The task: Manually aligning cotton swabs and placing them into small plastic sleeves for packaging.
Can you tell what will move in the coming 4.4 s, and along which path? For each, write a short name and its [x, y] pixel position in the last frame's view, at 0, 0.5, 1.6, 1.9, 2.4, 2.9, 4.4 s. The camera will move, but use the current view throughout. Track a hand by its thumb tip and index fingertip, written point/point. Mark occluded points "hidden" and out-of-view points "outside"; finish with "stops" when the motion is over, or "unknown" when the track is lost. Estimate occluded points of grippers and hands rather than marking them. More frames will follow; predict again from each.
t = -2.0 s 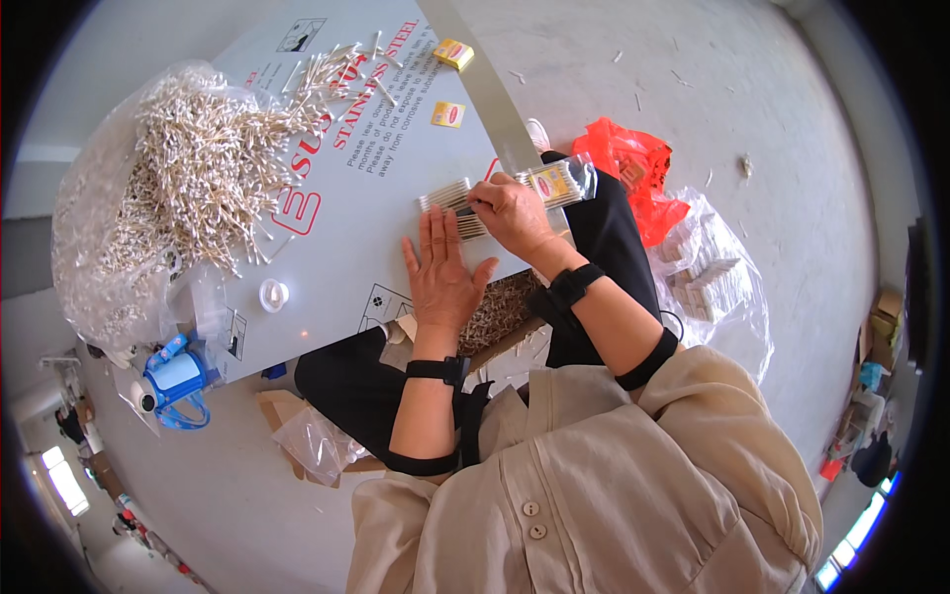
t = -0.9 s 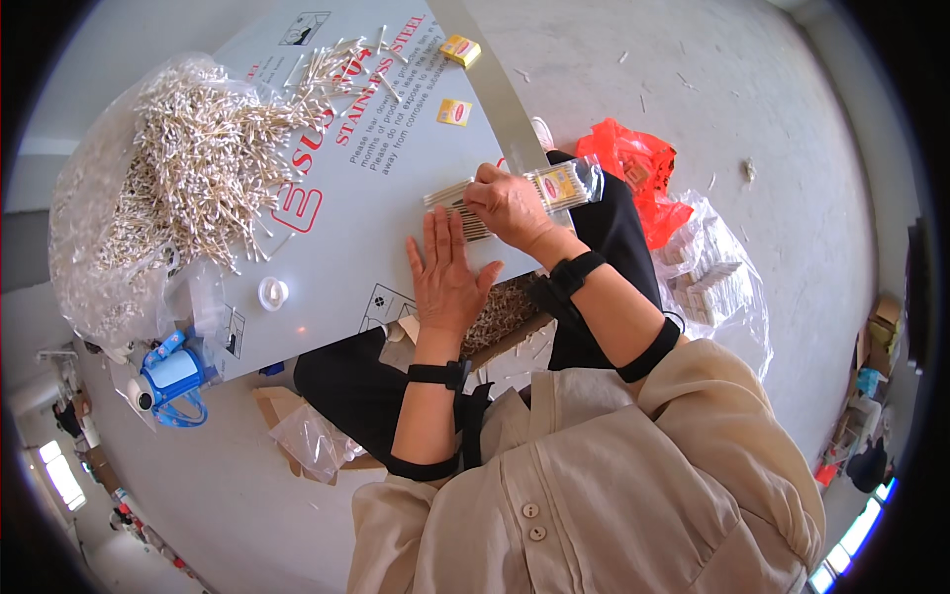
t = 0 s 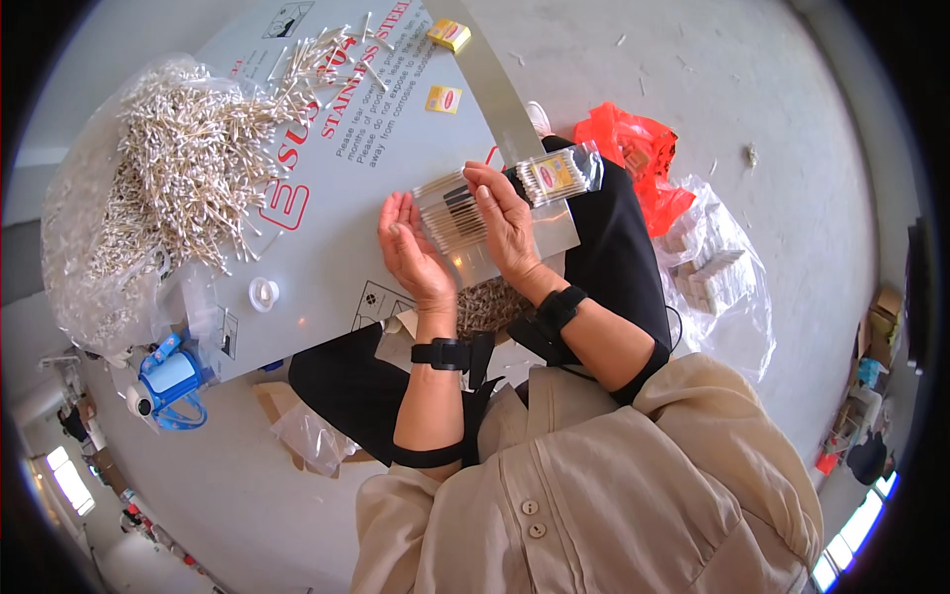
left hand: [390, 224]/[389, 195] [416, 229]/[395, 205] unknown
right hand: [480, 187]/[466, 174] [472, 204]/[474, 199] [483, 202]/[489, 200] [500, 202]/[507, 199] [492, 250]/[497, 246] [496, 268]/[497, 271] [500, 295]/[501, 293]

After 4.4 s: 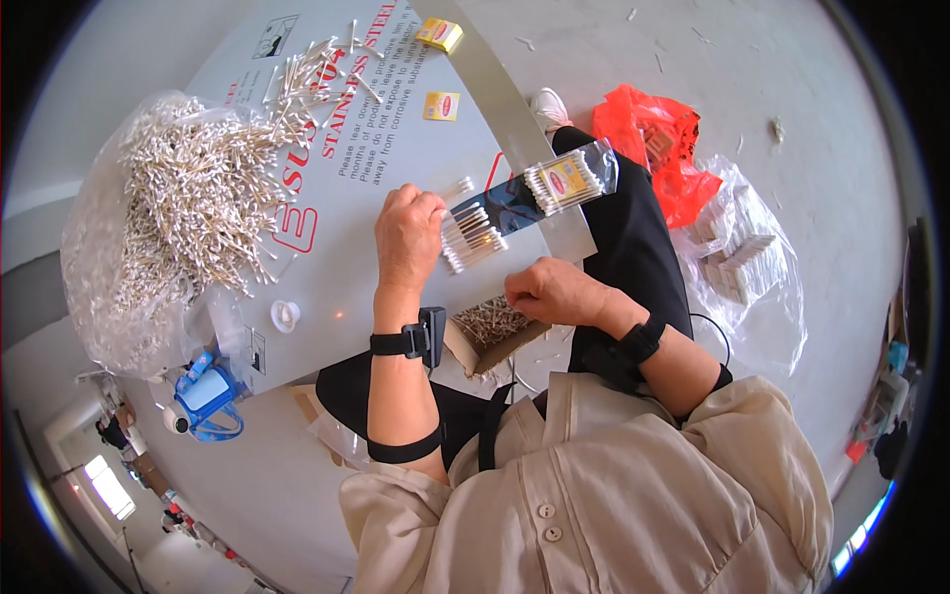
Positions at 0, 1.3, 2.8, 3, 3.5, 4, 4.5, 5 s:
left hand: [439, 212]/[439, 209] [394, 232]/[399, 203] [413, 256]/[404, 235] [438, 266]/[407, 238] [396, 244]/[385, 208] [395, 249]/[383, 215] [491, 263]/[445, 222] [508, 266]/[456, 216]
right hand: [518, 304]/[519, 302] [503, 195]/[484, 193] [527, 255]/[520, 258] [515, 296]/[506, 289] [499, 196]/[482, 173] [503, 199]/[485, 188] [539, 297]/[540, 297] [518, 240]/[511, 236]

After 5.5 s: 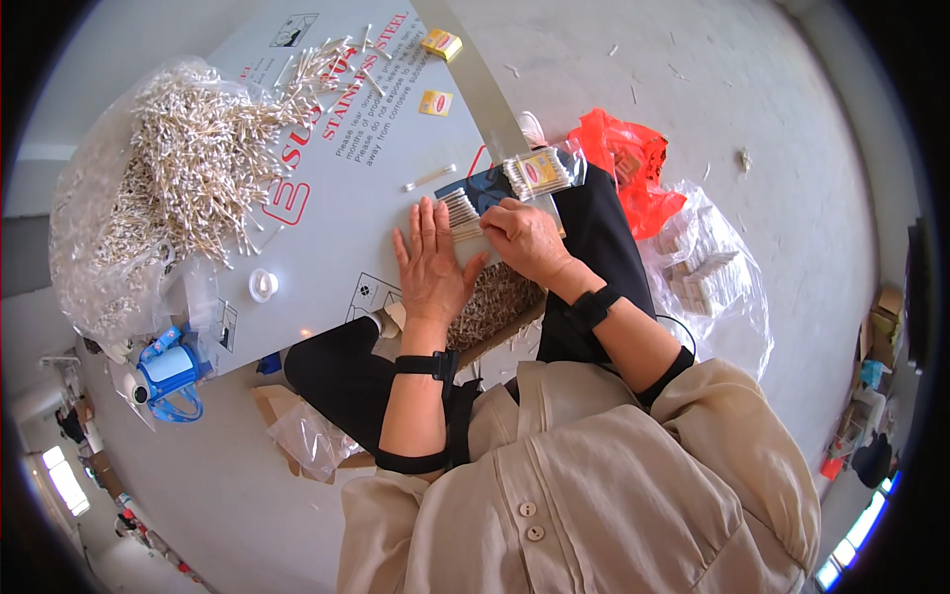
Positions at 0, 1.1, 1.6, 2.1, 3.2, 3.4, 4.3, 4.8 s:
right hand: [489, 228]/[488, 228] [491, 227]/[484, 218] [489, 223]/[479, 206] unknown

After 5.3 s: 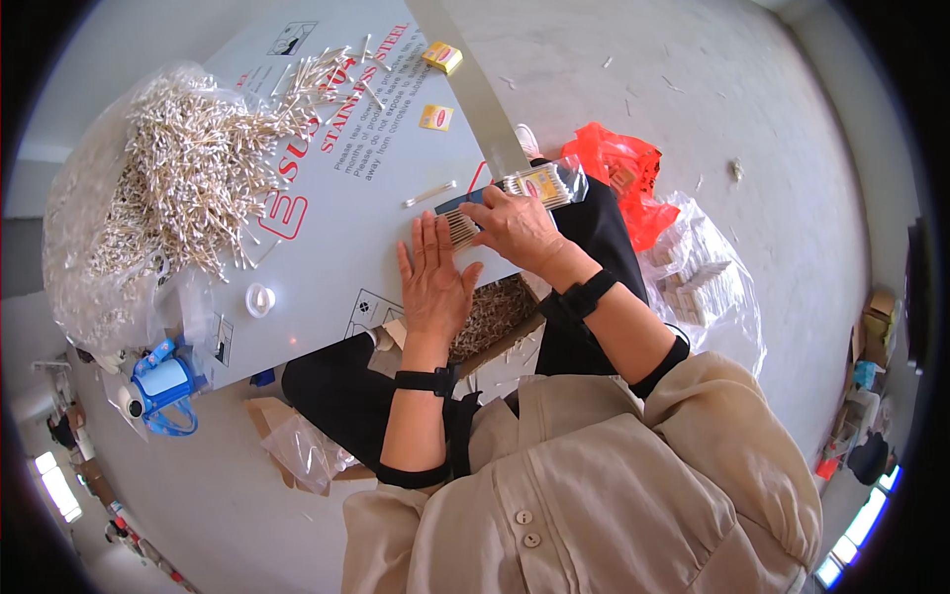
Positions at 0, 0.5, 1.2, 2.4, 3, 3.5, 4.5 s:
row of aligned cotton swabs: [457, 226] [468, 219] [489, 204] [518, 194] hidden hidden hidden
loose handful of cotton swabs: hidden hidden hidden hidden hidden [231, 199] [315, 172]
left hand: [476, 262]/[439, 217] [485, 255]/[449, 208] [502, 221]/[463, 182] [399, 229]/[389, 215] [276, 243]/[258, 228] [258, 199]/[233, 193] [271, 190]/[265, 165]
right hand: [477, 244]/[465, 208] [523, 204]/[522, 159] [553, 174]/[559, 144] [560, 169]/[572, 151] [454, 209]/[451, 194] stops

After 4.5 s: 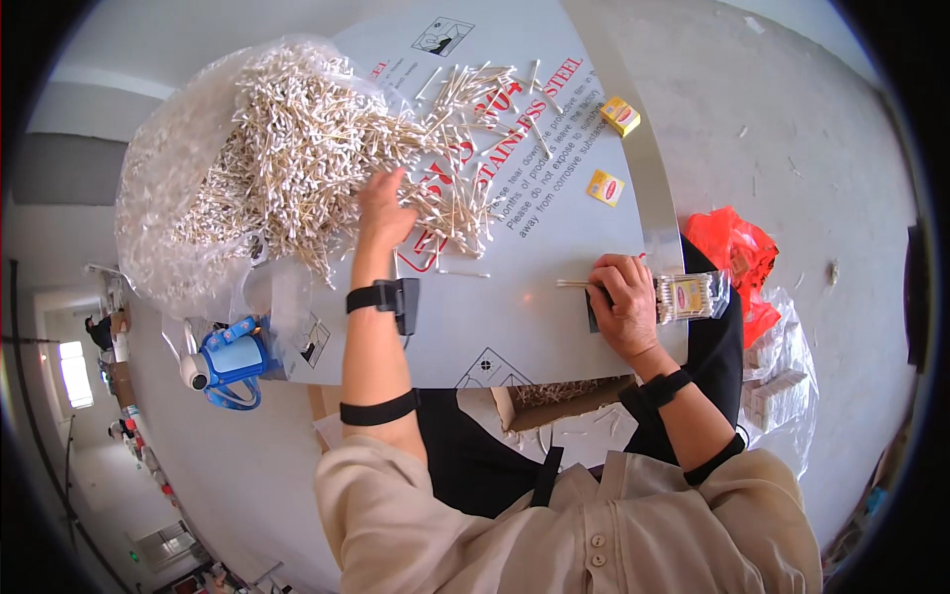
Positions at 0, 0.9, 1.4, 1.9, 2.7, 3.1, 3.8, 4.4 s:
loose handful of cotton swabs: [457, 217] [457, 217] [473, 209] [475, 207] [499, 213] stops
left hand: [402, 202]/[399, 173] [379, 148]/[388, 128] [399, 182]/[403, 147] [479, 220]/[452, 185] [485, 262]/[458, 234] [510, 272]/[510, 247] [511, 280]/[514, 260] [573, 275]/[574, 271]
right hand: [597, 289]/[600, 281] [595, 289]/[599, 283] [594, 287]/[598, 282] [592, 292]/[595, 286] [585, 297]/[587, 297] [579, 307]/[580, 307] [582, 323]/[584, 323] [585, 320]/[586, 315]

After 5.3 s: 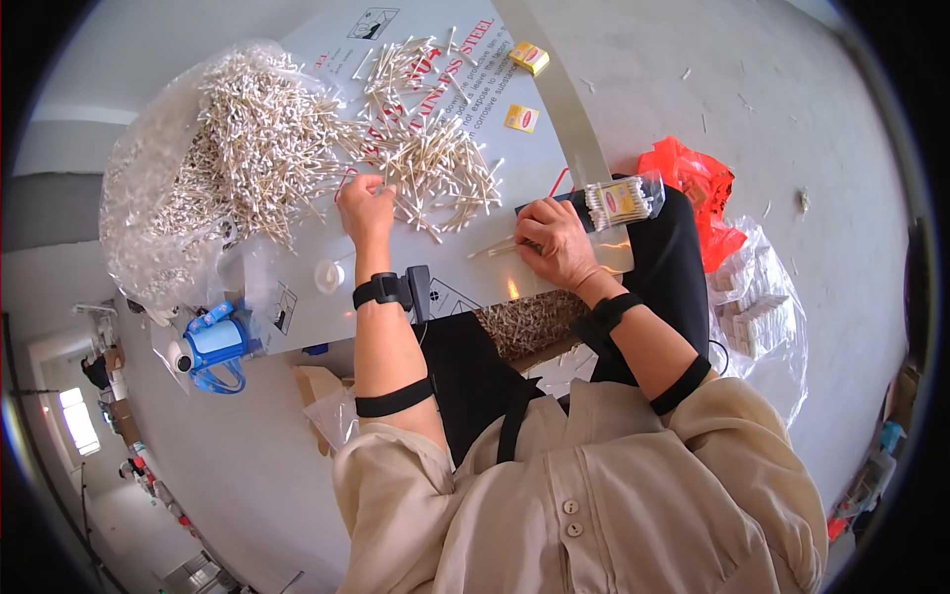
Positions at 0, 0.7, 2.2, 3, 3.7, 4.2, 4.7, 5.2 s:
small bunch of cotton swabs: [499, 247] [495, 248] [537, 247] [516, 251] [497, 251] [504, 250] stops
left hand: [394, 184]/[387, 188] [429, 202]/[427, 203] [501, 337]/[484, 331] [488, 274]/[482, 261] [457, 225]/[452, 216] [469, 218]/[457, 211] [474, 212]/[477, 199] [484, 163]/[486, 152]
right hand: [525, 246]/[526, 243] [524, 245]/[528, 242] [551, 241]/[546, 246] [540, 258]/[550, 243] [526, 257]/[525, 249] stops

